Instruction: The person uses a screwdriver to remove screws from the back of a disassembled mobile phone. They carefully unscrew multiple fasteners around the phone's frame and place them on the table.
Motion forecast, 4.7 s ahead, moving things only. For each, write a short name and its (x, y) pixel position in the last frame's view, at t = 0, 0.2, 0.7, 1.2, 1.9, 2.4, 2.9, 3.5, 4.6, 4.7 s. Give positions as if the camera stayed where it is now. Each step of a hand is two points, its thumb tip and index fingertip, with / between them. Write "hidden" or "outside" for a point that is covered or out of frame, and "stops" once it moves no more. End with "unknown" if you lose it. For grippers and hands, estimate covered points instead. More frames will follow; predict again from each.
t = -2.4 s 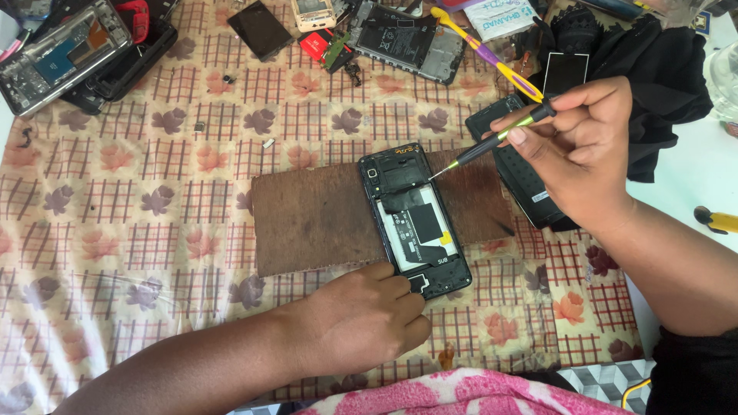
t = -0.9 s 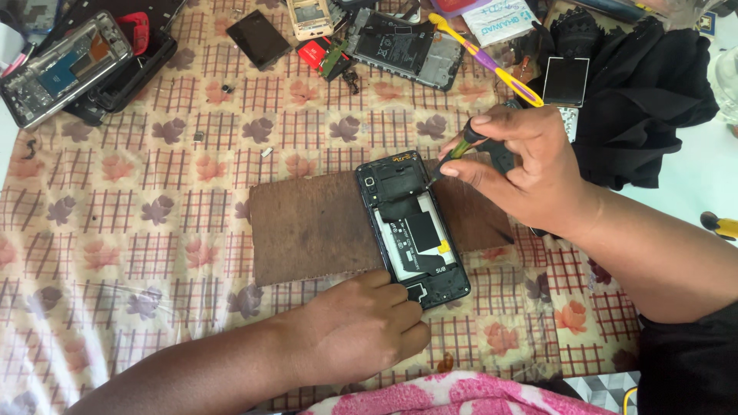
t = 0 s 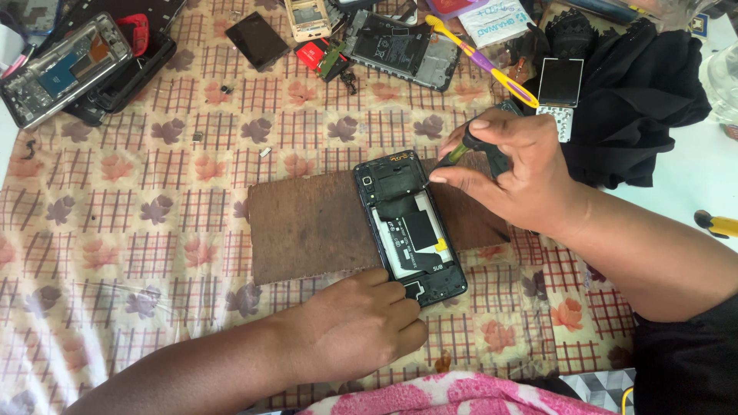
green and black precision screwdriver: (454, 154) (442, 155) (441, 157) (446, 157) (439, 152) (438, 151) (439, 155) (438, 149) (439, 153) (437, 160)
right hand: (441, 177)/(464, 108) (456, 174)/(464, 131) (443, 179)/(449, 133) (441, 181)/(449, 131) (457, 176)/(464, 135) (453, 174)/(458, 134) (442, 175)/(447, 129) (446, 164)/(447, 119) (445, 169)/(451, 124) (444, 175)/(441, 139)

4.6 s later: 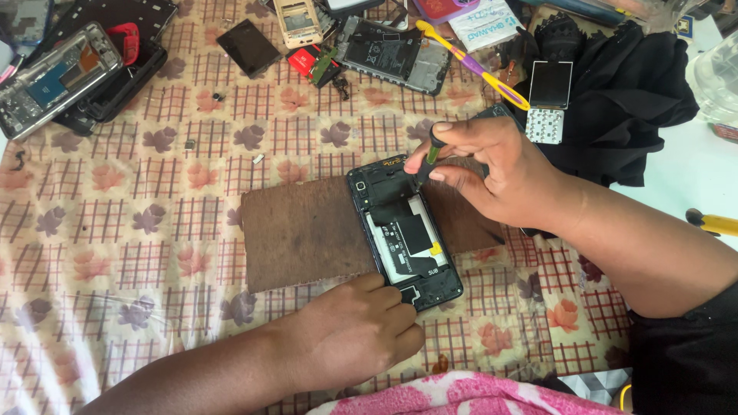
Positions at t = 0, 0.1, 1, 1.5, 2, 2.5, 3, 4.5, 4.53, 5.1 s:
green and black precision screwdriver: (430, 157) (429, 164) (441, 154) (440, 163) (436, 159) (448, 142) (431, 168) (430, 163) stops
left hand: (390, 350)/(391, 344) (390, 349)/(391, 343) (394, 351)/(391, 348) (392, 350)/(390, 345) (390, 352)/(391, 347) (390, 352)/(389, 348) (405, 345)/(430, 301) (382, 318)/(410, 276) stops
right hand: (437, 172)/(441, 128) (436, 178)/(432, 144) (442, 176)/(459, 127) (426, 186)/(450, 133) (442, 177)/(449, 132) (442, 168)/(483, 106) (439, 179)/(473, 144) (434, 178)/(430, 140) (434, 177)/(430, 138) (422, 180)/(429, 131)

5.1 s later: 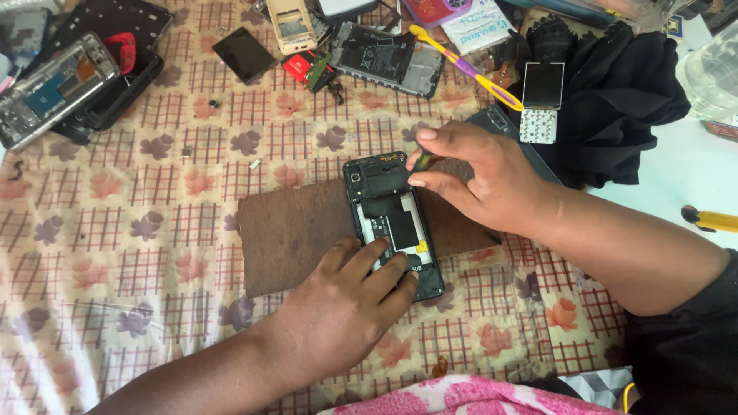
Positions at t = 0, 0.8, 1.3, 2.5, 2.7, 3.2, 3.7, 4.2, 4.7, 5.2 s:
green and black precision screwdriver: (422, 160) (424, 158) (420, 157) (428, 158) (431, 154) (428, 149) (388, 153) (393, 147) (397, 143) (400, 140)
right hand: (418, 181)/(423, 132) (433, 176)/(427, 127) (426, 178)/(429, 125) (418, 182)/(433, 129) (420, 177)/(447, 123) (428, 169)/(440, 110) (386, 175)/(406, 113) (389, 163)/(423, 109) (394, 157)/(428, 101) (395, 156)/(434, 102)

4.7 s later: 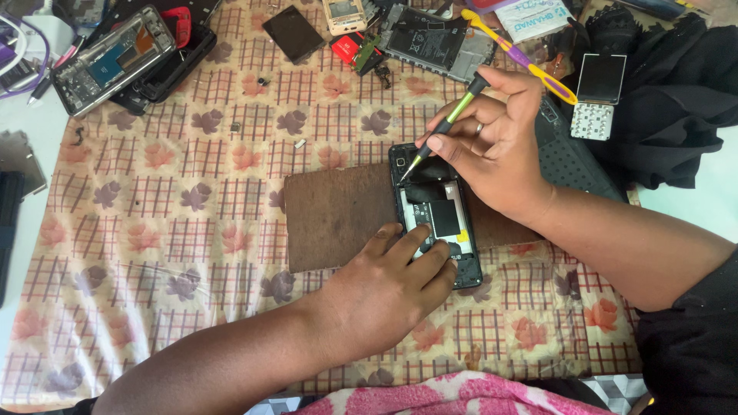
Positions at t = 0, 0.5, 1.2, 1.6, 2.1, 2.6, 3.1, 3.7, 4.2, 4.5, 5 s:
green and black precision screwdriver: (443, 128) (446, 125) (448, 115) (431, 142) (424, 164) (420, 171) (424, 169) (424, 167) (424, 166) (434, 143) (437, 160)
left hand: (420, 299)/(446, 262) (416, 299)/(446, 262) (393, 186)/(394, 179) (392, 187)/(397, 181) (382, 172)/(388, 164) (364, 156)/(367, 150) (339, 159)/(351, 134) (361, 218)/(384, 197) (368, 219)/(393, 183) (373, 258)/(381, 193) (418, 336)/(388, 274)
right hand: (437, 142)/(480, 85) (438, 142)/(486, 86) (446, 116)/(471, 56) (429, 150)/(433, 84) (418, 169)/(407, 102) (415, 178)/(399, 114) (419, 176)/(404, 111) (420, 172)/(405, 108) (421, 172)/(406, 107) (433, 151)/(440, 80) (435, 179)/(472, 128)

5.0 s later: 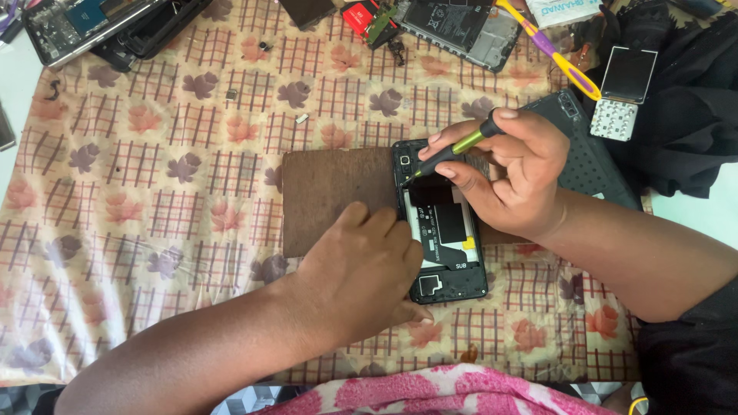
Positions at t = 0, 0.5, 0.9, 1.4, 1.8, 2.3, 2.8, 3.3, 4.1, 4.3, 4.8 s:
green and black precision screwdriver: (454, 149) (448, 152) (434, 152) (410, 166) (410, 163) (426, 158) (412, 172) (397, 205) (390, 172) (396, 162) (523, 129)
black smartphone with exposed back and yellow sticker: (439, 220) (441, 220) (440, 220) (440, 220) (439, 219) (440, 219) (420, 217) (412, 207) (414, 205) (416, 206) (394, 167)
left hand: (415, 328)/(389, 263) (419, 323)/(391, 270) (419, 324)/(391, 271) (414, 318)/(393, 264) (415, 317)/(394, 265) (417, 319)/(393, 265) (418, 320)/(399, 272) (431, 286)/(417, 257) (443, 291)/(425, 244) (437, 290)/(427, 236) (422, 258)/(403, 190)
right hand: (448, 168)/(499, 116) (444, 173)/(486, 121) (435, 170)/(454, 115) (410, 188)/(402, 159) (396, 182)/(395, 133) (410, 186)/(435, 123) (416, 191)/(433, 126) (396, 214)/(408, 204) (387, 192)/(385, 139) (392, 179)/(404, 121) (507, 145)/(579, 78)

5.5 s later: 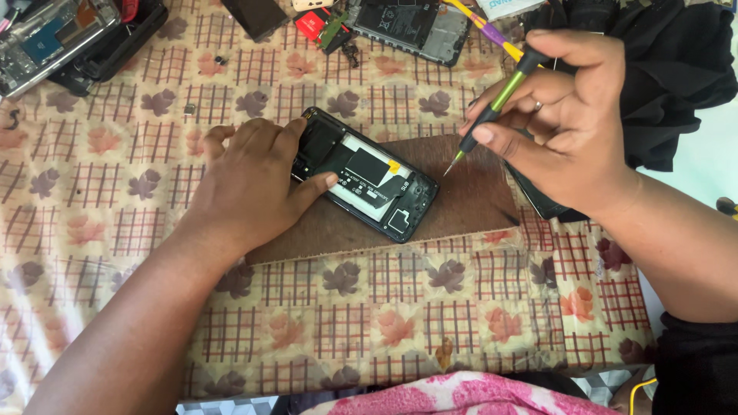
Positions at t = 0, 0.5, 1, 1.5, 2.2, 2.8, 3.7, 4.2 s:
green and black precision screwdriver: (492, 111) (478, 129) (475, 130) (470, 136) (470, 146) (471, 136) (472, 154) (469, 143)
left hand: (330, 179)/(296, 119) (333, 188)/(290, 125) (334, 188)/(291, 123) (335, 188)/(291, 126) (334, 188)/(290, 126) (333, 187)/(290, 127) (336, 207)/(313, 111) (340, 228)/(322, 119)
right hand: (486, 132)/(537, 47) (471, 148)/(513, 77) (471, 154)/(510, 83) (467, 161)/(505, 92) (484, 164)/(496, 110) (477, 155)/(509, 104) (457, 180)/(482, 107) (472, 167)/(488, 102)

